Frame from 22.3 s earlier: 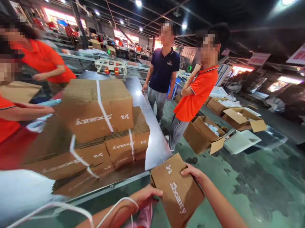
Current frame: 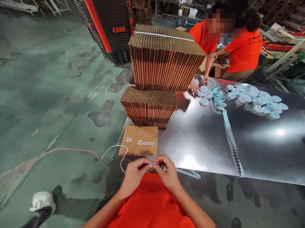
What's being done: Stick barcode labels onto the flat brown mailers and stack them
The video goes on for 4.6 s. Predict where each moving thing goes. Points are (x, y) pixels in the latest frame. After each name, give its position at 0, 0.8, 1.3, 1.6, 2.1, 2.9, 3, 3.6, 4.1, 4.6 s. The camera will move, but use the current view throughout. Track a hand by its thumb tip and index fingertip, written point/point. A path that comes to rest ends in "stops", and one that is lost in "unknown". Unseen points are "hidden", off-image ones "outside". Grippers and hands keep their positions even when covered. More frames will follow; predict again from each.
flat brown Sbeauty mailer: (139, 141) (139, 141) (139, 141) (139, 141) (139, 141) (140, 141) (141, 140) (190, 147) stops
strip of barcode labels: (152, 166) (144, 161) (147, 162) (147, 163) (147, 163) (133, 153) (133, 153) (146, 159) (146, 160) (147, 162)
small white barcode label: (153, 162) (159, 136) (157, 136) (157, 136) (156, 136) (155, 135) (155, 135) (201, 146) (198, 145) (198, 145)
left hand: (153, 165)/(154, 167) (145, 159)/(144, 164) (149, 159)/(146, 162) (149, 159)/(146, 162) (149, 159)/(146, 162) (131, 142)/(128, 149) (131, 142)/(129, 150) (141, 157)/(147, 155) (145, 161)/(147, 152) (147, 162)/(148, 161)
right hand: (154, 165)/(154, 164) (157, 134)/(157, 136) (155, 133)/(154, 136) (156, 134)/(155, 135) (153, 134)/(156, 135) (152, 138)/(155, 135) (152, 138)/(155, 134) (179, 143)/(180, 144) (148, 160)/(148, 157) (149, 162)/(148, 159)

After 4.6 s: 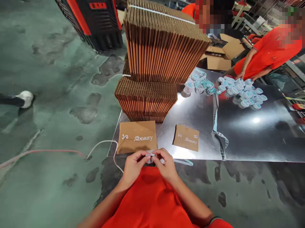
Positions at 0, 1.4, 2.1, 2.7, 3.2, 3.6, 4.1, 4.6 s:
strip of barcode labels: (150, 157) (142, 154) (143, 154) (143, 155) (143, 155) (142, 154) (142, 153) (136, 159)
small white barcode label: (151, 153) (150, 129) (150, 130) (150, 129) (150, 130) (151, 129) stops
left hand: (150, 157)/(150, 156) (142, 152)/(142, 155) (142, 153)/(142, 156) (142, 153)/(142, 156) (142, 153)/(142, 156) (142, 153)/(143, 156) (142, 153)/(144, 155) (133, 140)/(135, 141)
right hand: (153, 157)/(151, 155) (153, 128)/(152, 130) (151, 128)/(152, 131) (151, 128)/(151, 131) (151, 128)/(151, 131) (151, 128)/(152, 130) (149, 128)/(153, 131) (156, 125)/(157, 127)

